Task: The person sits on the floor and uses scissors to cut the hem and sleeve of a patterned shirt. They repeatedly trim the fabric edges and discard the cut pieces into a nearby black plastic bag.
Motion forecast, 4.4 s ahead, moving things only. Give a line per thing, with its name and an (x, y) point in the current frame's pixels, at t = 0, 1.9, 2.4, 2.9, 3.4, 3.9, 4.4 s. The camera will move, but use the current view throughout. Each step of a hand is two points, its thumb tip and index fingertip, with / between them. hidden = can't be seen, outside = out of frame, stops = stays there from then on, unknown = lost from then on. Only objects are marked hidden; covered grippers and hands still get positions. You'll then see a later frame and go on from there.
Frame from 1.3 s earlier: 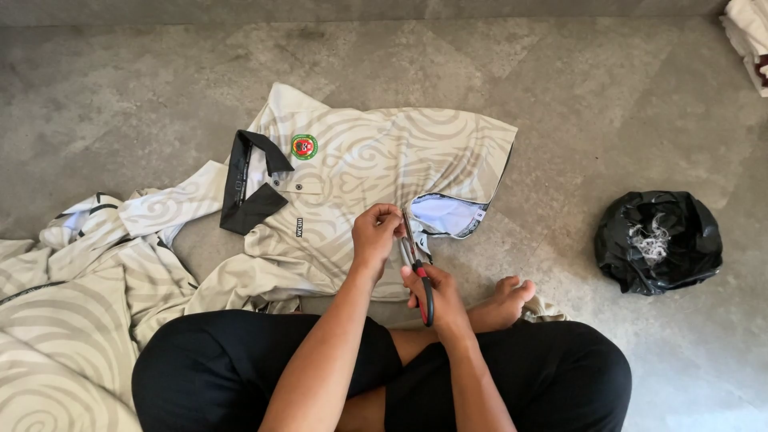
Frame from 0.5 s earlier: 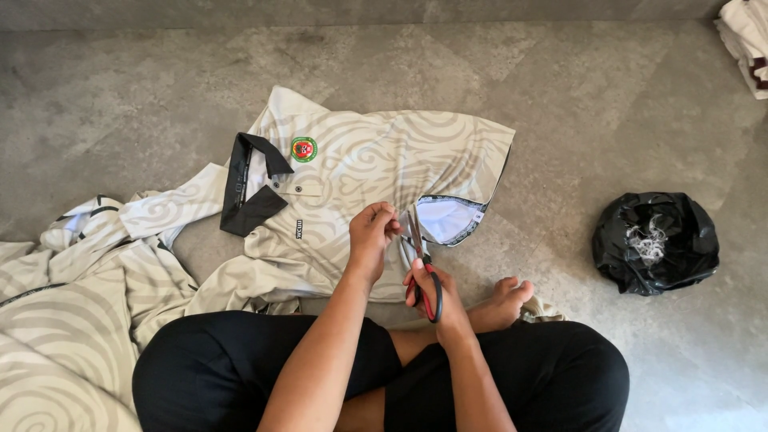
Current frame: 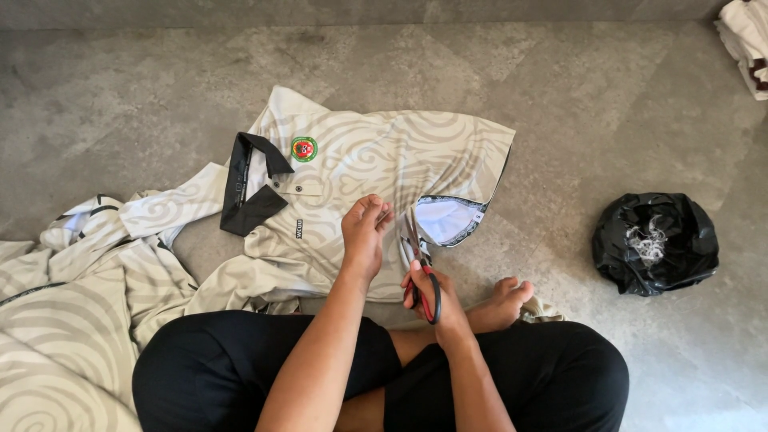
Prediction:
red and black scissors: (421, 260) hidden hidden (462, 267) (451, 256) (436, 233) (441, 233)
left hand: (379, 201)/(381, 202) (700, 219)/(714, 199) (642, 219)/(667, 210) (424, 212)/(437, 196) (405, 237)/(405, 210) (406, 235)/(404, 213) (407, 239)/(408, 224)

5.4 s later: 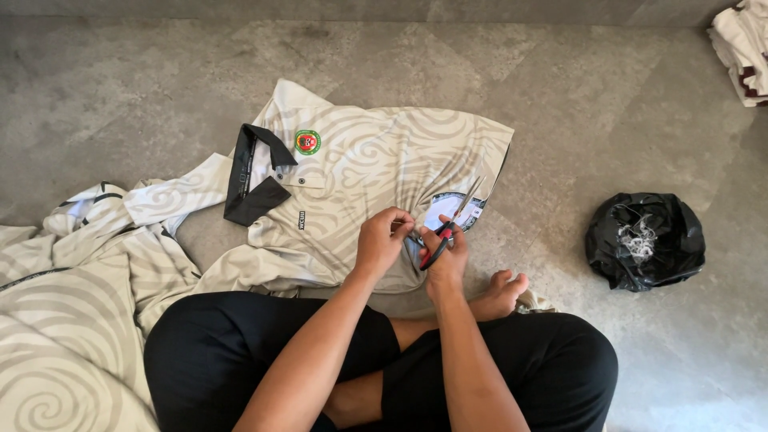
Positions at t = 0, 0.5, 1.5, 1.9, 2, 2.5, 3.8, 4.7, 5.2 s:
red and black scissors: (448, 227) (444, 228) (447, 226) (445, 225) (446, 226) (451, 227) (450, 227) (409, 273) (412, 267)
left hand: (413, 224)/(411, 221) (413, 223)/(412, 221) (413, 228)/(417, 223) (419, 228)/(418, 223) (416, 226)/(415, 222) (414, 232)/(415, 224) (411, 225)/(413, 226) (396, 208)/(400, 210) (396, 208)/(397, 211)
right hand: (421, 228)/(441, 216) (420, 234)/(441, 217) (417, 230)/(439, 218) (418, 233)/(438, 217) (418, 232)/(437, 218) (422, 231)/(440, 220) (423, 232)/(440, 221) (399, 270)/(390, 285) (402, 264)/(390, 282)

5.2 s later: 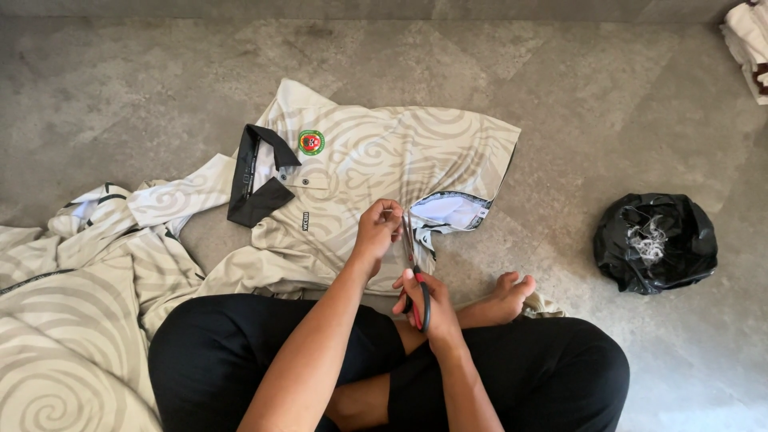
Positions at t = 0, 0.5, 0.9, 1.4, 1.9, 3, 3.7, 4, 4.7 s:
left hand: (401, 210)/(401, 212) (400, 210)/(403, 213) (396, 210)/(399, 214) (393, 207)/(396, 211) stops
right hand: (407, 268)/(395, 286) (408, 265)/(394, 280) (407, 266)/(395, 280) (407, 266)/(394, 284) (402, 265)/(392, 286) (391, 263)/(386, 279) (392, 265)/(389, 281) (395, 262)/(390, 280) (397, 259)/(391, 278)

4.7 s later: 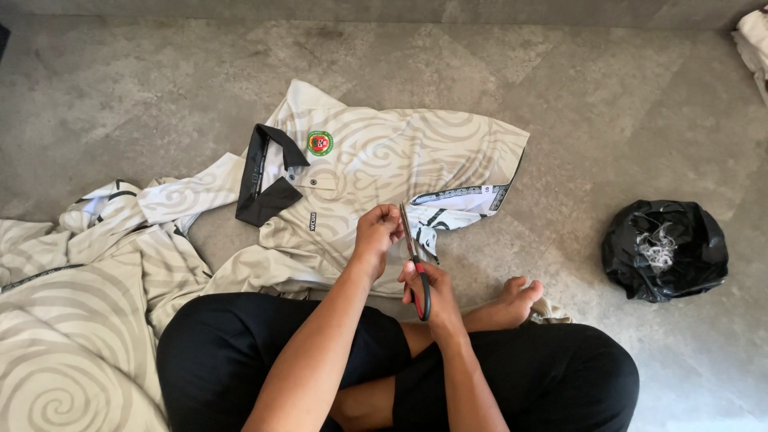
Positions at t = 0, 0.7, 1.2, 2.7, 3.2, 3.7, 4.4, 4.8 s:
red and black scissors: (416, 262) (442, 255) (504, 256) (702, 302) (644, 260) (561, 222) (544, 255) (537, 254)
left hand: (396, 210)/(400, 213) (386, 210)/(389, 209) (395, 217)/(397, 216) (667, 239)/(673, 238) (491, 229)/(505, 221) (404, 239)/(395, 202) (400, 216)/(395, 218) (401, 224)/(389, 212)
right hand: (405, 261)/(398, 280) (435, 249)/(416, 264) (479, 245)/(474, 244) (667, 288)/(650, 279) (598, 243)/(602, 242) (535, 229)/(571, 197) (541, 270)/(553, 245) (531, 263)/(546, 251)

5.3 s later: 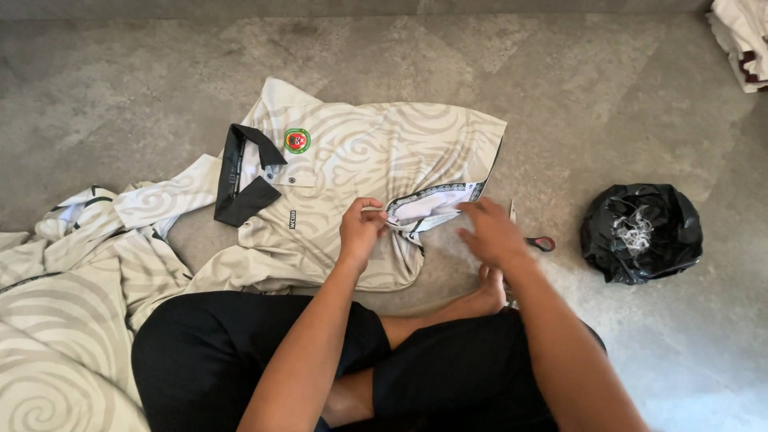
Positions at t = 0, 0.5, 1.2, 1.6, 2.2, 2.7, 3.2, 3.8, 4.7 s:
red and black scissors: (520, 238) (520, 238) (515, 240) (522, 230) (411, 246) stops
left hand: (385, 215)/(381, 207) (388, 224)/(390, 209) (395, 222)/(387, 214) (380, 215)/(379, 214) (372, 211)/(375, 210) (372, 206)/(376, 207) stops
right hand: (460, 233)/(456, 210) (499, 237)/(511, 222) (510, 268)/(536, 229) (520, 238)/(530, 224) (409, 247)/(403, 255) (402, 250)/(403, 265) stops

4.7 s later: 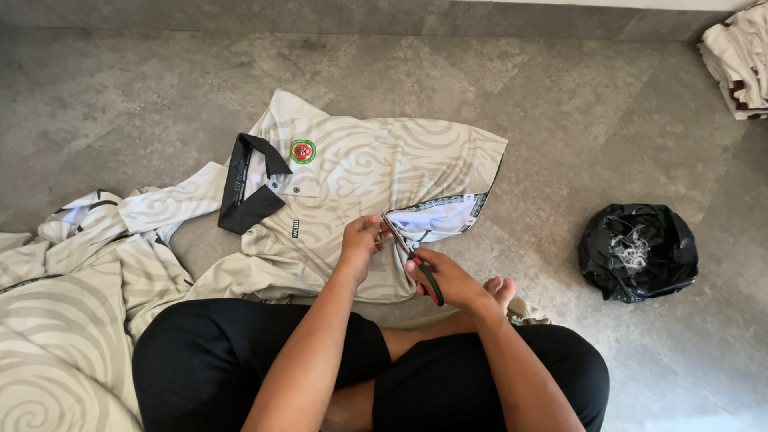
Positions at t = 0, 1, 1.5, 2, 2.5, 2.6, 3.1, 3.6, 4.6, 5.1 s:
red and black scissors: (413, 257) (414, 255) (416, 253) (464, 231) (567, 259) (597, 269) (652, 320) (654, 306) (460, 235) (442, 250)
left hand: (375, 216)/(384, 221) (375, 217)/(384, 221) (373, 218)/(382, 222) (367, 216)/(373, 223) (441, 232)/(439, 244) (480, 238)/(478, 242) (639, 246)/(659, 254) (613, 226)/(618, 221) (379, 234)/(376, 226) (387, 228)/(385, 230)
right hand: (404, 264)/(409, 274) (405, 260)/(408, 271) (408, 258)/(412, 266) (451, 226)/(448, 235) (575, 242)/(539, 245) (602, 249)/(569, 251) (663, 312)/(642, 296) (650, 285)/(636, 280) (437, 235)/(458, 222) (420, 257)/(439, 245)

